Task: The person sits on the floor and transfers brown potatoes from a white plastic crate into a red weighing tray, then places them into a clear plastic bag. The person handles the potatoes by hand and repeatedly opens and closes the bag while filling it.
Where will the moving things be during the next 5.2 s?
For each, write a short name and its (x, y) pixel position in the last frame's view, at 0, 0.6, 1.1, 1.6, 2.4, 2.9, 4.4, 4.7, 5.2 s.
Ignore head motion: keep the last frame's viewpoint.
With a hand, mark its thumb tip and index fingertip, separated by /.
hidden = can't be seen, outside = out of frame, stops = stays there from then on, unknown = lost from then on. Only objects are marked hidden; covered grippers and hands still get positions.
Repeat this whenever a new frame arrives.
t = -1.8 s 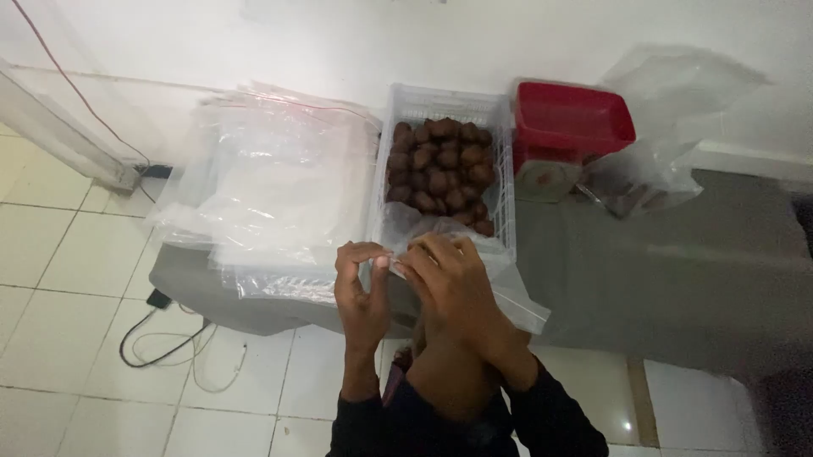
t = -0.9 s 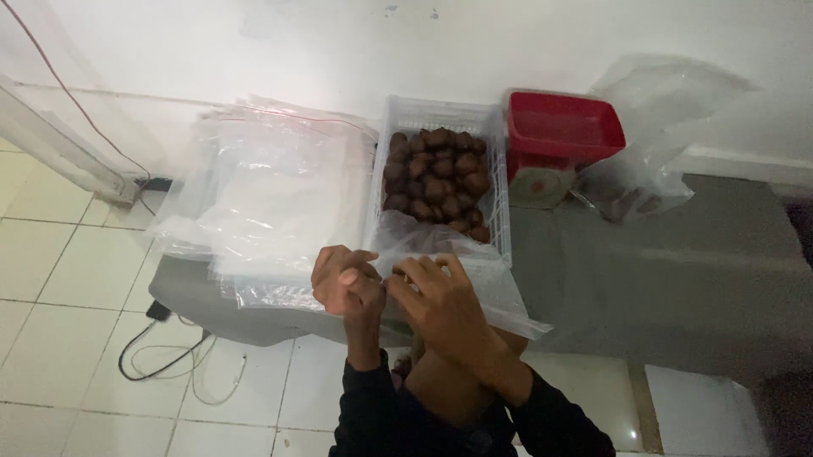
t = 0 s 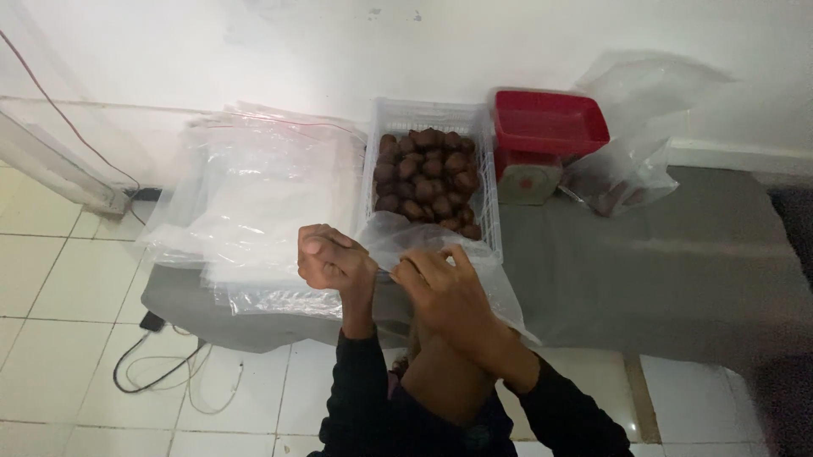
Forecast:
clear zip bag with potatoes: (464, 251) (436, 245) (452, 240) (451, 243) (440, 246) (420, 248) hidden (661, 175) (668, 190)
left hand: (306, 243)/(347, 244) (304, 219)/(346, 224) (301, 201)/(340, 207) (297, 196)/(337, 204) (292, 181)/(335, 193) (295, 163)/(340, 176) unknown
right hand: (394, 272)/(402, 276) (451, 286)/(457, 289) (499, 289)/(498, 297) (519, 306)/(513, 305) (537, 301)/(542, 314) (544, 279)/(561, 295) unknown

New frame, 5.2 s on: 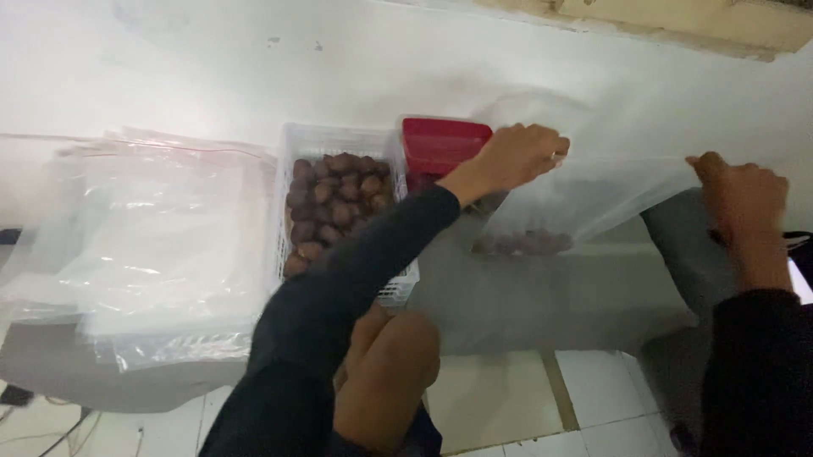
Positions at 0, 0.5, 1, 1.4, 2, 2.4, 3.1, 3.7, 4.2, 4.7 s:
clear zip bag with potatoes: (572, 203) (566, 205) (570, 202) (568, 187) (562, 174) (569, 176) (531, 226) stops
left hand: (555, 158)/(553, 159) (528, 175)/(552, 156) (377, 220)/(387, 177) (334, 235)/(317, 198) (333, 223)/(306, 199) (315, 221)/(304, 201) (299, 242)/(308, 219) (305, 232)/(304, 204) (314, 233)/(311, 207) (311, 225)/(314, 213)
right hand: (702, 191)/(704, 159) (645, 184)/(658, 173) (506, 262)/(563, 248) (495, 242)/(549, 227) (487, 214)/(534, 205) (488, 212)/(532, 204) (454, 219)/(451, 215) (407, 246)/(405, 253) (379, 250)/(391, 230) (401, 224)/(398, 227)

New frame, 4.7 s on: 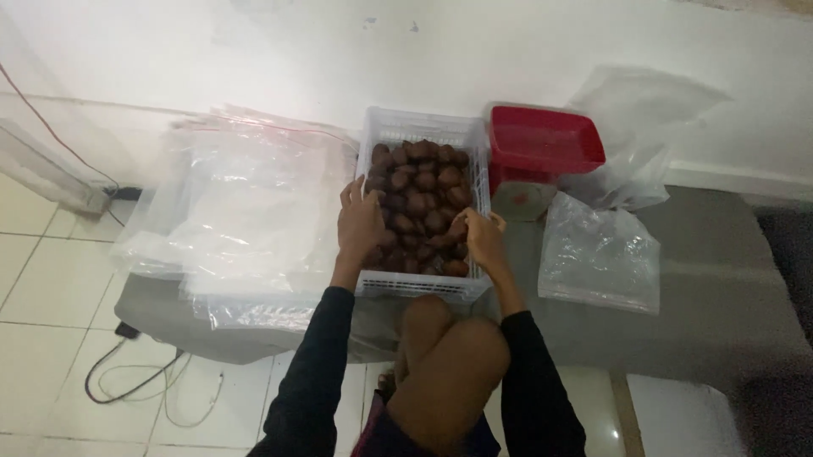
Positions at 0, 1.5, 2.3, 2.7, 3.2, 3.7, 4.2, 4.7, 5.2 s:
dark brown potato: (457, 230) (509, 135) (510, 137) (514, 137) (507, 135) stops
right hand: (465, 219)/(460, 221) (513, 141)/(515, 121) (513, 143)/(515, 136) (513, 146)/(522, 133) (519, 120)/(530, 114) (438, 252)/(443, 245) (446, 263)/(451, 266) (453, 265)/(455, 272) (447, 273)/(454, 274)

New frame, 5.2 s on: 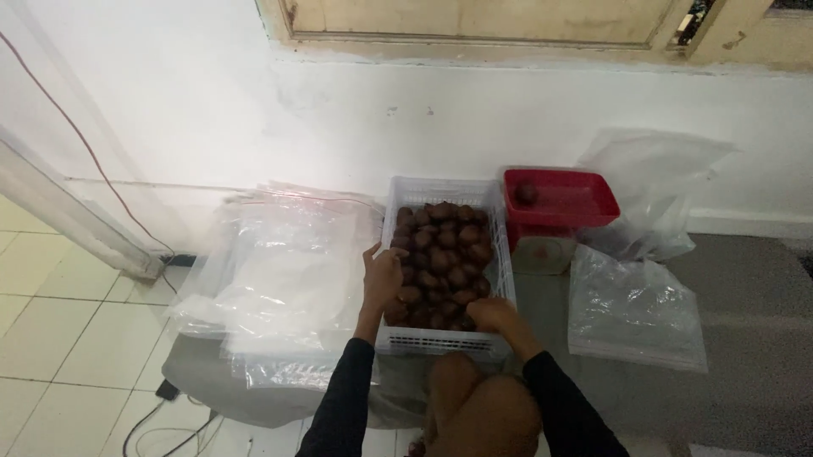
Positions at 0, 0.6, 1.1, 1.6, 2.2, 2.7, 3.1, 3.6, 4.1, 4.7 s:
dark brown potato: hidden hidden hidden (462, 293) (460, 293) (460, 296) (525, 210) (556, 188) stops
right hand: (477, 329)/(484, 330) (448, 321)/(471, 324) (444, 303)/(463, 294) (444, 302)/(461, 291) (440, 302)/(455, 287) (444, 302)/(456, 289) (532, 208)/(524, 214) (554, 194)/(554, 178) (553, 195)/(555, 175) (435, 306)/(435, 296)

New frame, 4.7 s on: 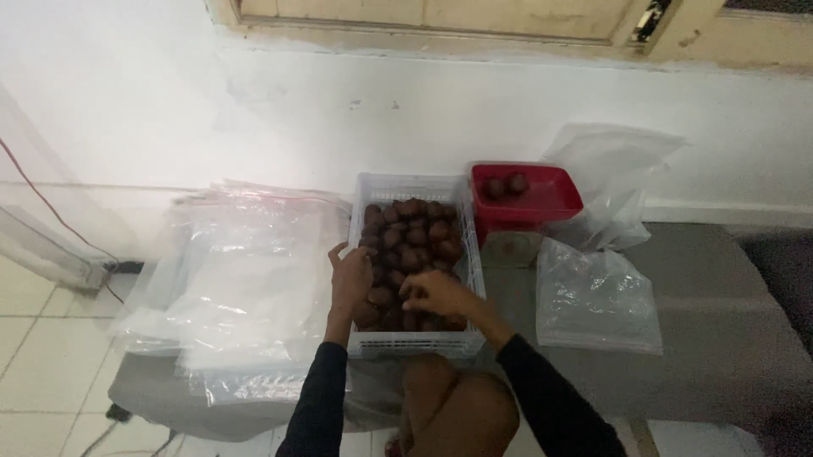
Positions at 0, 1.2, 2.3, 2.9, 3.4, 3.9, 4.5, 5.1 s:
dark brown potato: hidden hidden (416, 319) (541, 183) stops
right hand: (404, 305)/(404, 294) (418, 313)/(425, 314) (401, 309)/(429, 317) (521, 181)/(543, 182) (557, 196)/(556, 195) (555, 179)/(557, 175) (441, 303)/(445, 307) (449, 305)/(449, 312)

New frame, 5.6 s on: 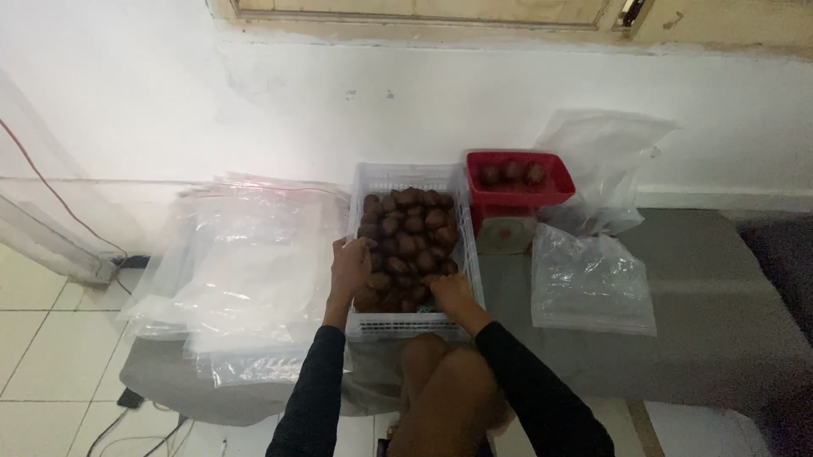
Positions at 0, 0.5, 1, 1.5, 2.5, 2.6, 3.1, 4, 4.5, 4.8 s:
light brown potato: hidden (435, 296) (513, 157) (517, 174) (497, 190) stops
right hand: (439, 295)/(440, 301) (426, 301)/(437, 295) (501, 166)/(517, 155) (512, 179)/(520, 167) (489, 192)/(500, 183) (488, 190)/(500, 185) (515, 162)/(519, 163) (410, 312)/(412, 305) (412, 305)/(418, 311) (411, 315)/(419, 314)

